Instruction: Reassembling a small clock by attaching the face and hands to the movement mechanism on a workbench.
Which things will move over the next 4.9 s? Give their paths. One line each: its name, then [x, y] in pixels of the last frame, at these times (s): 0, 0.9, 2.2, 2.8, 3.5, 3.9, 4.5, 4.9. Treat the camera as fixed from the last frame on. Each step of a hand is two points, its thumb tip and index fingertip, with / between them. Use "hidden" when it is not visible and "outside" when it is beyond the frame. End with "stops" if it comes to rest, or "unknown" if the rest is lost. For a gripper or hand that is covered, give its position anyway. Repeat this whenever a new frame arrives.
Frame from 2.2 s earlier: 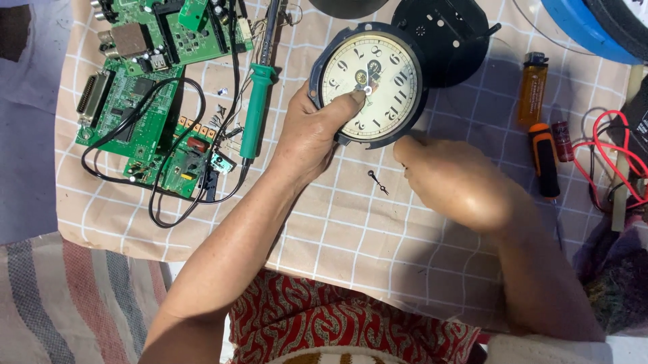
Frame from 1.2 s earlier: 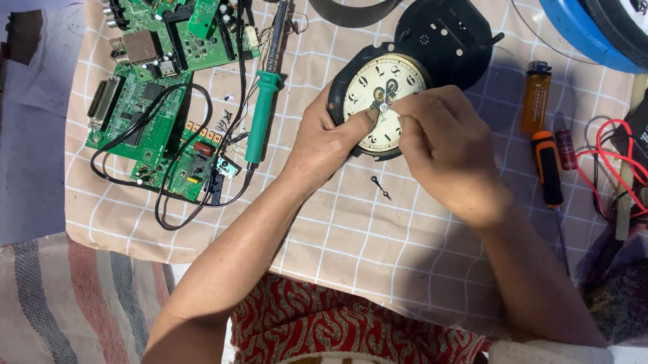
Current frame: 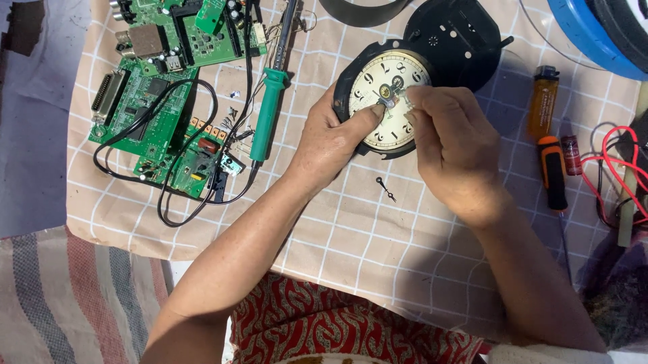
short black ornate hour hand: [402, 94] [398, 101] [393, 107] [395, 108] [396, 110] [394, 111] [401, 113] [401, 115]
right hand: [421, 109]/[415, 93] [418, 109]/[408, 108] [413, 114]/[403, 115] [418, 113]/[404, 112] [417, 117]/[405, 111] [418, 117]/[401, 112] [425, 103]/[420, 102] [420, 116]/[457, 52]

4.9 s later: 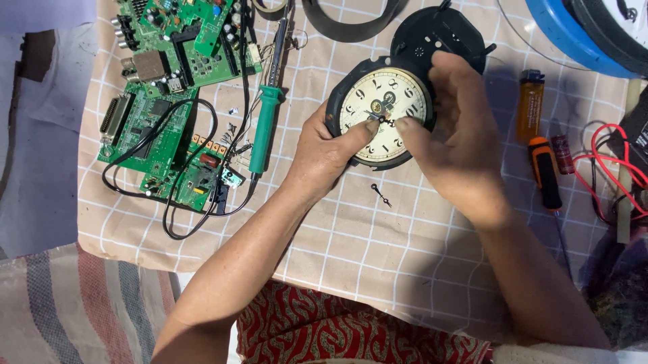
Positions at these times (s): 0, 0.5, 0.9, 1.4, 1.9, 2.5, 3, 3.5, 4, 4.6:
small cream clock face in black frame: [381, 113] [389, 113] [412, 97] [411, 100] [410, 102] [410, 105] stops
short black ornate hour hand: [390, 122] [391, 121] [413, 103] [412, 105] [412, 106] [412, 112] [416, 118] stops
left hand: [375, 124]/[371, 92] [382, 125]/[374, 96] [420, 104]/[411, 84] [411, 106]/[401, 87] [402, 110]/[398, 85] [402, 113]/[398, 87] [402, 114]/[400, 88] [401, 112]/[402, 88] [399, 117]/[401, 92] [399, 121]/[399, 83]
right hand: [406, 123]/[437, 61] [400, 119]/[418, 68] [416, 98]/[451, 38] [422, 102]/[450, 42] [424, 106]/[442, 51] [425, 111]/[440, 55] [426, 107]/[433, 62] [420, 109]/[432, 63] [423, 113]/[433, 77] [424, 114]/[435, 74]

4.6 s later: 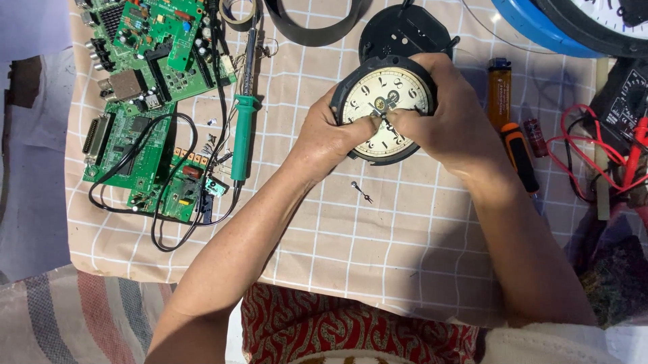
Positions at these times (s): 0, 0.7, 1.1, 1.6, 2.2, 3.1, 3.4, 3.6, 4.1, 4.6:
small cream clock face in black frame: [385, 110] [383, 112] [384, 113] [374, 96] [368, 90] [372, 88] stops
short black ornate hour hand: [389, 123] [389, 126] [389, 127] [380, 109] [377, 102] [386, 98] [387, 93] stops
long black ornate minute hand: [361, 192] [361, 192] [361, 192] [361, 192] [374, 153] [399, 77] [383, 88] [384, 85] [380, 93] [377, 92]
left hand: [374, 123]/[372, 86] [375, 121]/[374, 90] [373, 120]/[376, 92] [361, 98]/[367, 83] [351, 81]/[362, 73] [360, 98]/[363, 77] [365, 102]/[363, 74] stops
right hand: [396, 115]/[403, 75] [395, 113]/[400, 76] [397, 113]/[404, 77] [438, 78]/[458, 57] [391, 203]/[363, 191] [416, 99]/[408, 75] [407, 96]/[399, 86] [404, 96]/[396, 87] [397, 102]/[391, 99] [395, 104]/[389, 106]

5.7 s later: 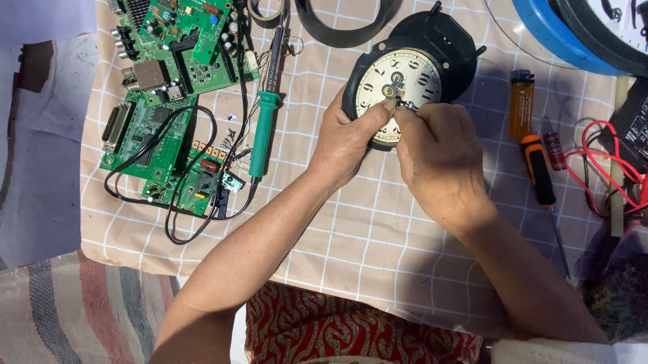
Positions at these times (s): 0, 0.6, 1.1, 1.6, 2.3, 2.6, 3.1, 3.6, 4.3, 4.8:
small cream clock face in black frame: [395, 95] [393, 95] [395, 96] [397, 99] [403, 104] [408, 109] [409, 109] [409, 112] [438, 101] [484, 83]
short black ornate hour hand: [408, 104] [406, 105] [409, 106] [405, 106] [416, 114] [414, 116] [413, 117] [412, 119] hidden hidden
long black ornate minute hand: [399, 104] [397, 105] [398, 106] [401, 109] [410, 123] [414, 128] [413, 129] [414, 132] [443, 126] [484, 111]
left hand: [392, 105]/[386, 83] [390, 109]/[383, 87] [392, 110]/[386, 87] [393, 109]/[387, 87] [399, 112]/[392, 88] [401, 118]/[395, 91] [401, 120]/[393, 95] [401, 123]/[396, 95] [413, 118]/[393, 87] [556, 221]/[509, 204]
right hand: [409, 126]/[400, 108] [410, 129]/[398, 108] [410, 128]/[402, 114] [412, 130]/[408, 119] [439, 103]/[471, 50] [425, 113]/[445, 55] [424, 114]/[444, 59] [420, 116]/[443, 65] [444, 101]/[468, 58] [494, 89]/[524, 55]

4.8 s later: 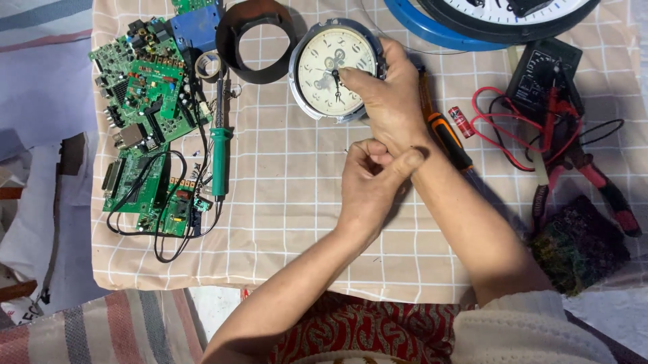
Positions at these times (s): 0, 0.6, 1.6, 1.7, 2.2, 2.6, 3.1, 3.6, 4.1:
small cream clock face in black frame: [336, 71] [347, 57] [319, 78] [316, 77] [303, 78] [302, 79] [288, 74] [303, 81] [310, 84]
short black ornate hour hand: hidden hidden [325, 81] [326, 84] [312, 82] [313, 80] [299, 75] [314, 84] [324, 89]
long black ornate minute hand: [338, 89] [348, 73] [323, 92] [320, 92] [317, 87] [311, 76] [307, 146] [312, 147] [312, 147]
left hand: [413, 156]/[385, 155] [390, 147]/[383, 139] [312, 86]/[309, 76] [306, 86]/[305, 74] [296, 95]/[281, 67] [294, 94]/[280, 69] [281, 85]/[272, 69] [297, 96]/[290, 73] [304, 100]/[298, 80]
right hand: [341, 72]/[358, 45] [353, 58]/[371, 34] [326, 74]/[338, 55] [325, 63]/[345, 37] [326, 100]/[328, 85] [331, 89]/[319, 83] [325, 152]/[327, 154] [334, 90]/[336, 75] [340, 90]/[341, 91]

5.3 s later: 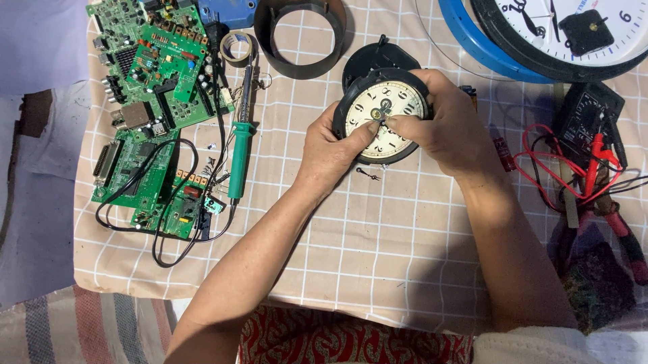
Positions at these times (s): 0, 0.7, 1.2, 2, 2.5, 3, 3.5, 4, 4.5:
small cream clock face in black frame: [382, 117] [380, 120] [378, 117] [376, 121] [376, 123] [375, 125] [344, 95] [344, 96] [357, 105]
short black ornate hour hand: [385, 121] [384, 129] [387, 129] [381, 134] [382, 136] [380, 139] [353, 105] [354, 106] [364, 113]
long black ornate minute hand: [369, 174] [369, 174] [369, 174] [369, 174] [369, 174] [369, 174] [369, 174] [359, 172] [399, 138]
left hand: [375, 126]/[367, 112] [376, 125]/[366, 113] [380, 121]/[373, 112] [375, 123]/[366, 114] [377, 124]/[368, 117] [375, 126]/[366, 116] [339, 102]/[334, 84] [342, 97]/[333, 90] [354, 104]/[346, 100]
right hand: [390, 119]/[396, 87] [389, 125]/[400, 100] [388, 118]/[404, 95] [375, 125]/[391, 98] [373, 129]/[385, 105] [376, 125]/[388, 105] [402, 157]/[403, 158] [370, 185]/[373, 179] [410, 133]/[403, 132]

